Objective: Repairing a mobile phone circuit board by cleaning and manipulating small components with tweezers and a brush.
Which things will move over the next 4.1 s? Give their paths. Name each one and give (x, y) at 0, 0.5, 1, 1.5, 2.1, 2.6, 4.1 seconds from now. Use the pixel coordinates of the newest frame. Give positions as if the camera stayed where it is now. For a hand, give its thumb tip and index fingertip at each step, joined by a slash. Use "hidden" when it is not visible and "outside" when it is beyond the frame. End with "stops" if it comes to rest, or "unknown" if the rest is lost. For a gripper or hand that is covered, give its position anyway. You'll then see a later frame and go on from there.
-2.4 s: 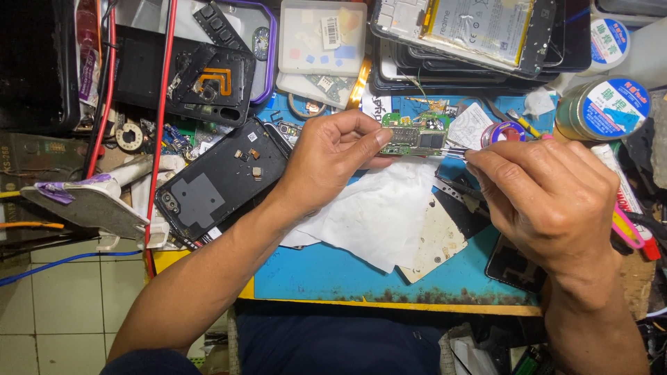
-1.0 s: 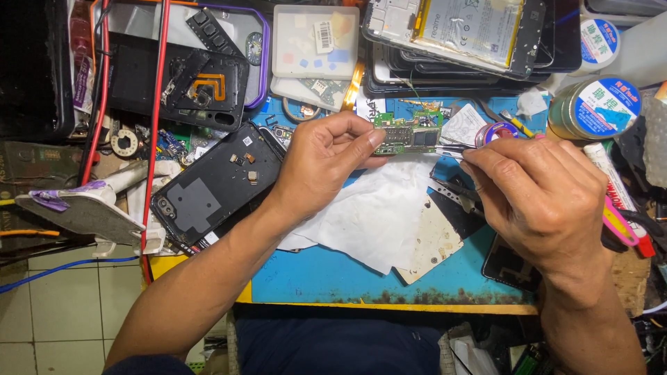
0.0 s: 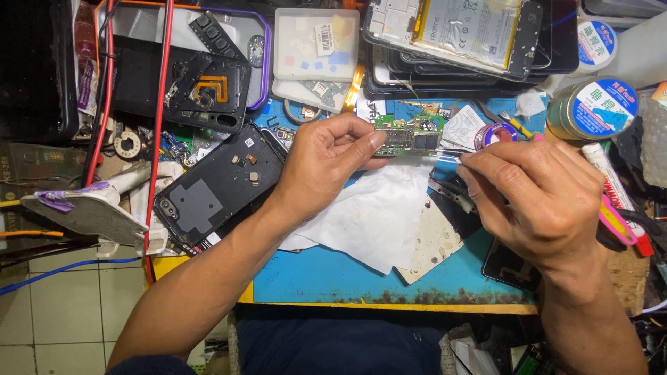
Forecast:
green phone circuit board: (410, 142) (408, 147) (396, 131) (396, 131) (399, 128) (402, 134) (417, 142)
silver metal tweezers: (453, 155) (416, 223) (397, 206) (395, 207) (388, 234) (395, 231) (428, 226)
white tissue wipe: (366, 218) (366, 218) (366, 218) (366, 218) (366, 218) (362, 217) (413, 192)
left hand: (381, 139)/(382, 147) (384, 143)/(382, 154) (370, 129)/(370, 141) (369, 131)/(373, 139) (369, 130)/(373, 132) (374, 133)/(378, 135) (391, 148)/(395, 161)
right hand: (461, 163)/(469, 158) (426, 174)/(388, 155) (404, 166)/(375, 143) (399, 161)/(372, 143) (378, 198)/(378, 191) (372, 199)/(373, 181) (421, 165)/(410, 161)

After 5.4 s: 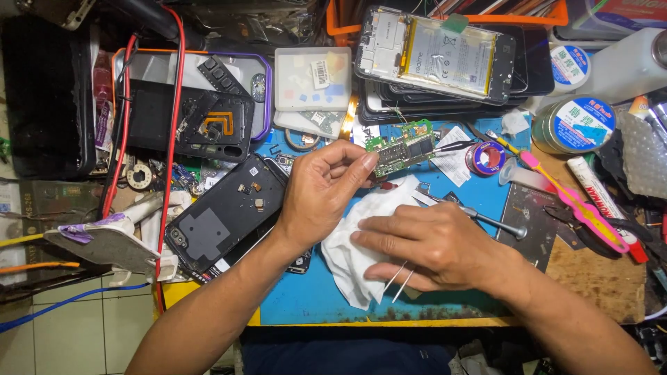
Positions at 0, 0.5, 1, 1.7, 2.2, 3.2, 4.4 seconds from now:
green phone circuit board: (402, 154) (405, 177) (422, 156) (393, 153) (393, 155) (390, 152) (415, 186)
silver metal tweezers: (401, 279) (440, 235) (470, 167) (453, 171) (451, 174) (454, 172) (459, 193)
white tissue wipe: (363, 242) (354, 252) stops
left hand: (370, 158)/(377, 165) (383, 172)/(384, 180) (389, 175)/(391, 158) (370, 154)/(372, 160) (369, 155)/(371, 152) (367, 153)/(368, 147) (407, 207)/(409, 151)
right hand: (364, 266)/(357, 240) (429, 188)/(416, 171) (449, 163)/(455, 154) (429, 175)/(428, 166) (428, 179)/(429, 170) (428, 173)/(424, 163) (444, 192)/(443, 181)

